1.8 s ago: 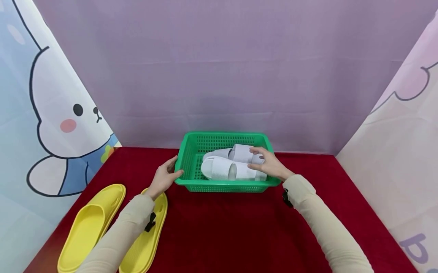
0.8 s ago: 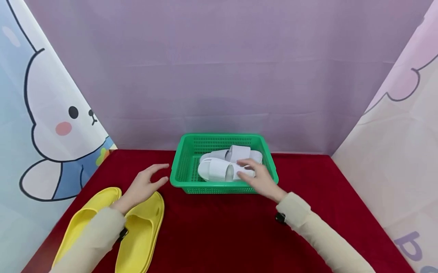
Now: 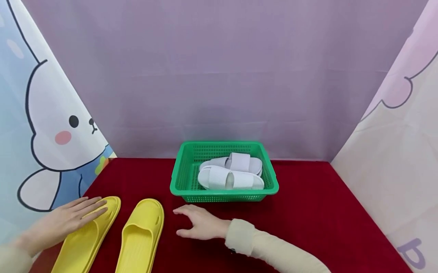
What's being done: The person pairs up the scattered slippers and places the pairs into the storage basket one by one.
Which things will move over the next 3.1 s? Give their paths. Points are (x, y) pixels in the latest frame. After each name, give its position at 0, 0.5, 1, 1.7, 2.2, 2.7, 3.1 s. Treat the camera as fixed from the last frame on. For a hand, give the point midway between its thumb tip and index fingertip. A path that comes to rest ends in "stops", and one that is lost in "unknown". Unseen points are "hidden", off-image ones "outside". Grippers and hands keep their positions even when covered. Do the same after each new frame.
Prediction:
yellow slipper: (85, 239) (85, 239) (89, 231) (87, 231) (86, 228) (93, 217) (109, 197)
yellow slipper: (140, 240) (140, 240) (140, 232) (139, 231) (143, 236) (145, 227) (169, 200)
left hand: (93, 212) (96, 221) (101, 221) (97, 219) (95, 208) (90, 194) (94, 182)
right hand: (173, 222) (147, 219) (140, 220) (142, 217) (145, 218) (146, 199) (173, 172)

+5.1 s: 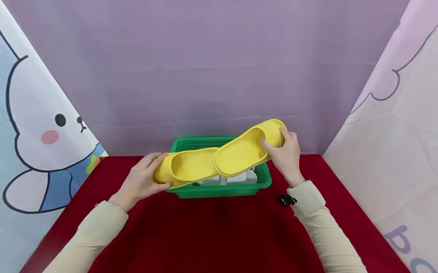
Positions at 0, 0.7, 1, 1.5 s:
yellow slipper: (191, 165) (201, 165) (200, 165) (196, 166)
left hand: (168, 170) (183, 169) (190, 166) (194, 164)
right hand: (270, 133) (269, 137) (266, 139) (263, 140)

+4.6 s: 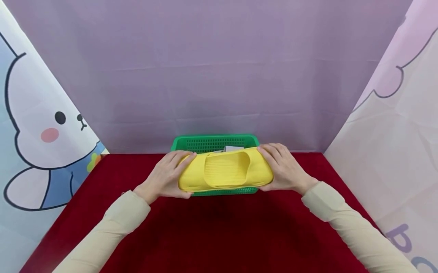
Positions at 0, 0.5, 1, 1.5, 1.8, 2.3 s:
right hand: (256, 166) (252, 171) (251, 170) (253, 169) (250, 172) (247, 173)

